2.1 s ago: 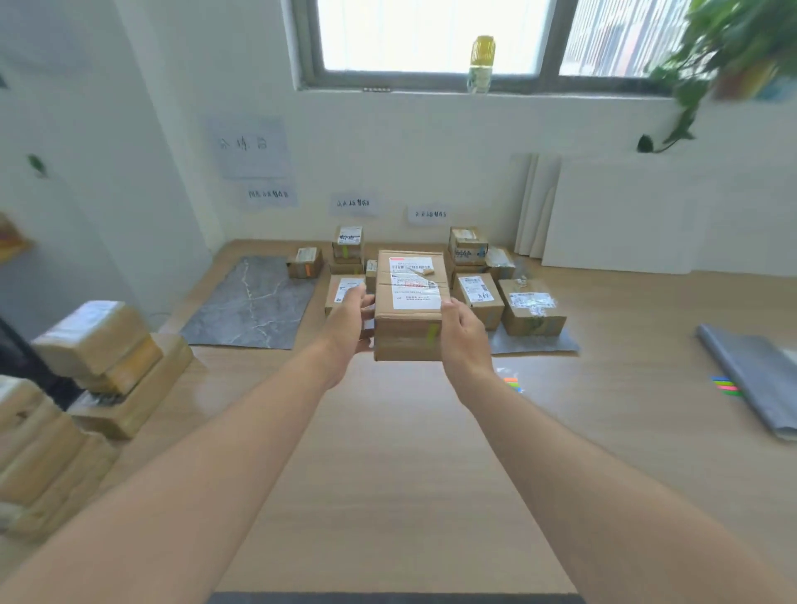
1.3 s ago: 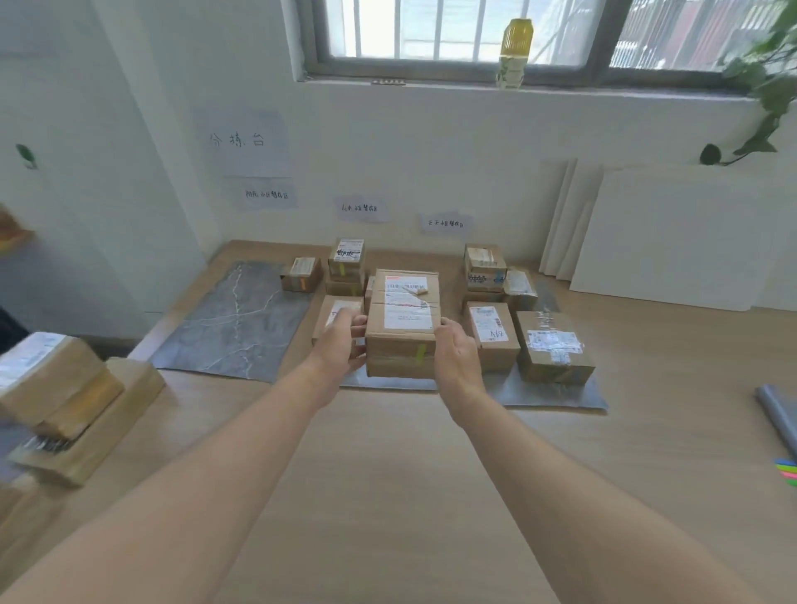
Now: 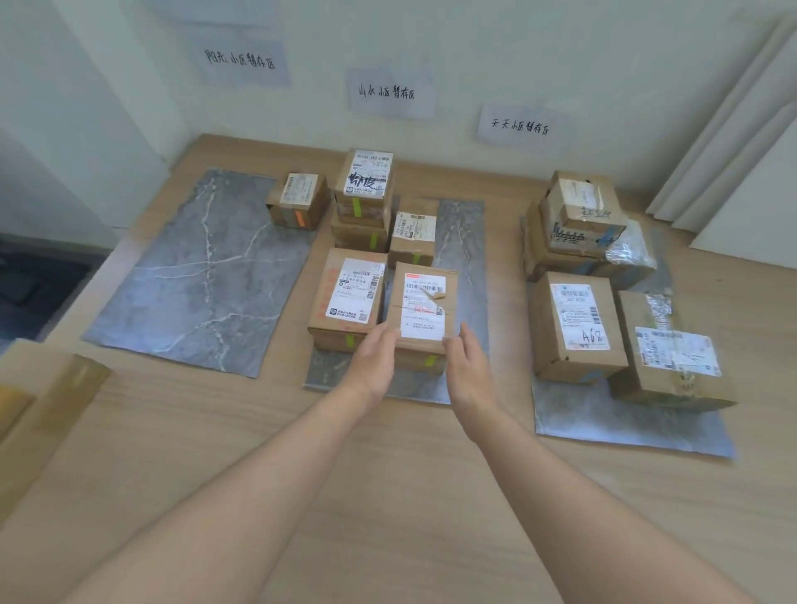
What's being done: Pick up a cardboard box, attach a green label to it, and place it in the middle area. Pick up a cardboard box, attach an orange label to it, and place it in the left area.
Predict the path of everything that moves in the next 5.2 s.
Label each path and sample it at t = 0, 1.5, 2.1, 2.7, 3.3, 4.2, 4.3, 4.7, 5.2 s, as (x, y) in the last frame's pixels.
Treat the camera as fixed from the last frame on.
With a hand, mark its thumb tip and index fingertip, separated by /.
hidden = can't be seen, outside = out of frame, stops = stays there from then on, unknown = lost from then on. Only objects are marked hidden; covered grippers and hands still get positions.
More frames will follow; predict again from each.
small cardboard box with torn white shipping label: outside outside outside outside outside outside outside outside (469, 583)

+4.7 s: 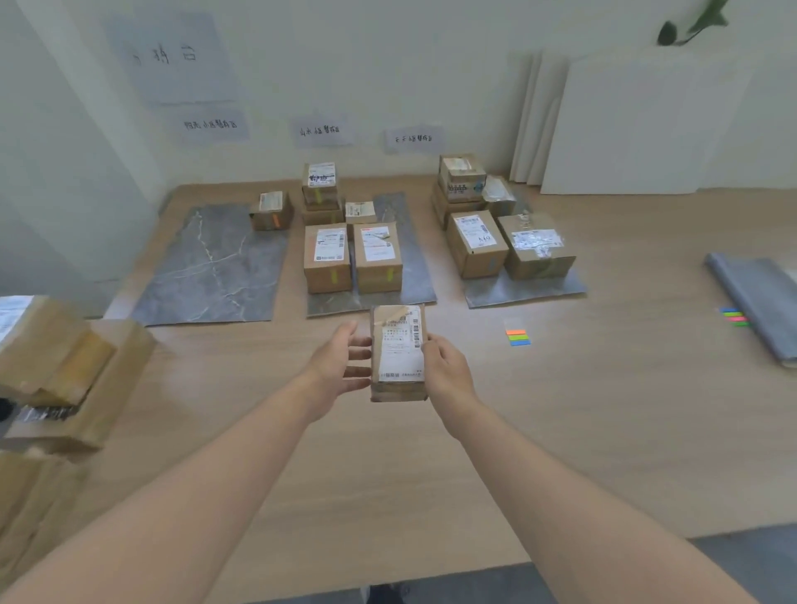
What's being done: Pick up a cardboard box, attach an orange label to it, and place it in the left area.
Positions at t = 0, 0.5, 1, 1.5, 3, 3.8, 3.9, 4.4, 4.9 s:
small cardboard box with torn white shipping label: (398, 352) (440, 353) (443, 356) (443, 356) (443, 356) (443, 356) (443, 356) (440, 367) (438, 365)
orange sticky label: hidden hidden hidden hidden (548, 324) (503, 363) (496, 378) (457, 405) (449, 405)
left hand: (354, 325)/(376, 349) (408, 329)/(421, 348) (403, 336)/(410, 348) (460, 285)/(477, 297) (515, 308)/(520, 328) (501, 364)/(499, 368) (491, 378)/(490, 383) (450, 414)/(455, 416) (447, 403)/(452, 410)
right hand: (428, 346)/(409, 341) (463, 347)/(445, 346) (474, 355)/(463, 352) (522, 340)/(517, 335) (560, 328)/(558, 322) (506, 372)/(511, 359) (497, 390)/(505, 372) (481, 391)/(451, 374) (457, 399)/(462, 387)

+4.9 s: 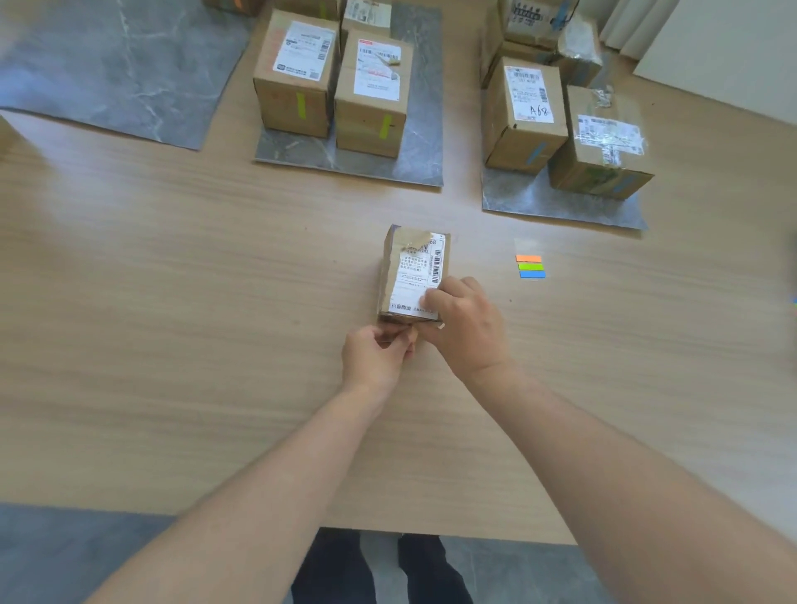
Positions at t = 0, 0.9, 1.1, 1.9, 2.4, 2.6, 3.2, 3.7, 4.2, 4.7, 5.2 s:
small cardboard box with torn white shipping label: (415, 276) (411, 253) (401, 204) outside outside outside outside outside outside stops
orange sticky label: (412, 335) (415, 303) (407, 276) outside outside outside outside outside outside stops
left hand: (411, 332)/(414, 342) (339, 241)/(388, 247) (299, 170)/(369, 191) unknown
right hand: (427, 329)/(437, 317) (472, 260)/(425, 263) (488, 209)/(424, 215) unknown

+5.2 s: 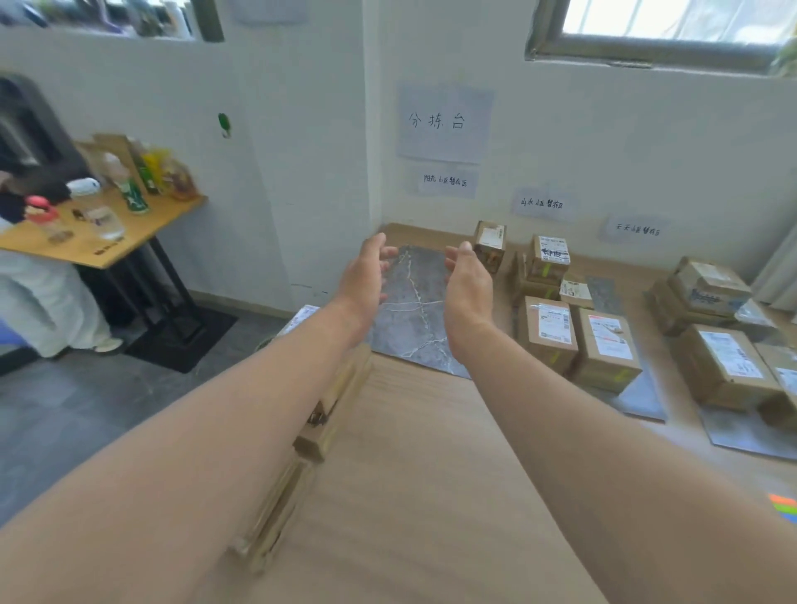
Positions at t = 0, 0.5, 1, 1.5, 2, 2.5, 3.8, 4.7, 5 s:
small cardboard box with blue-marked shipping label: hidden (207, 506) (218, 500) (239, 488) (412, 488) (762, 542) (633, 512) (593, 514) (593, 514)
left hand: (381, 236)/(403, 253) (231, 355)/(261, 362) (200, 456)/(229, 469) (201, 444)/(234, 473) (355, 418)/(382, 461) (673, 456)/(692, 506) (613, 482)/(631, 509) (646, 441)/(648, 453) (730, 462)/(738, 474)
right hand: (464, 246)/(439, 252) (317, 389)/(302, 384) (260, 472)/(244, 480) (285, 460)/(263, 458) (476, 459)/(428, 451) outside/(783, 501) (690, 518)/(663, 521) (740, 514)/(723, 522) outside/(793, 521)

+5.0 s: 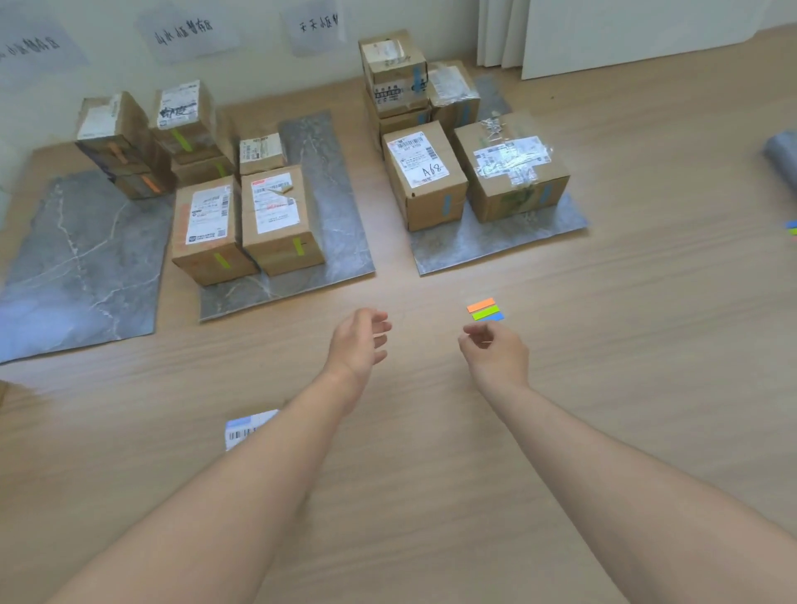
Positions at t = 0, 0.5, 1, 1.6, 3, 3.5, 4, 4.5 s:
small cardboard box with blue-marked shipping label: (253, 430) (253, 430) (253, 430) (253, 430) (253, 430) (269, 449) stops
orange sticky label: hidden (485, 303) (480, 306) (501, 302) (266, 506) (268, 519) (268, 516) (275, 504)
left hand: (370, 313)/(389, 319) (446, 294)/(459, 296) (450, 292)/(465, 298) (472, 287)/(475, 305) (261, 522)/(264, 519) (267, 527)/(268, 528) (271, 518)/(271, 521) (196, 515)/(211, 506)
right hand: (464, 340)/(463, 335) (465, 306)/(481, 299) (479, 304)/(480, 300) (522, 299)/(525, 286) (328, 489)/(291, 466) (289, 520)/(266, 487) (273, 505)/(270, 493) (292, 497)/(274, 479)

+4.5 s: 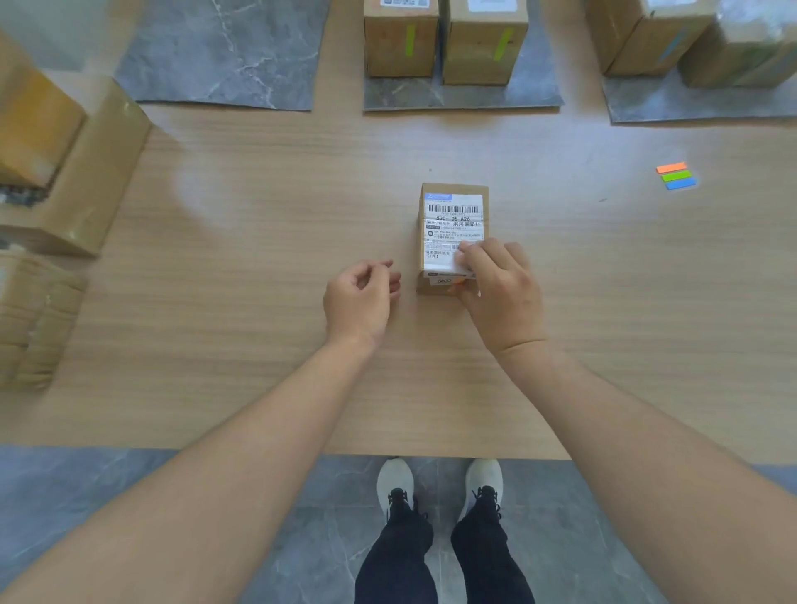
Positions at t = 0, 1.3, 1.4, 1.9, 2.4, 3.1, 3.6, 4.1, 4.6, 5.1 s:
small cardboard box with blue-marked shipping label: (452, 238) outside outside outside outside outside outside stops
orange sticky label: (456, 285) outside outside outside outside (277, 8) (288, 21) stops
right hand: (471, 284)/(469, 255) outside unknown

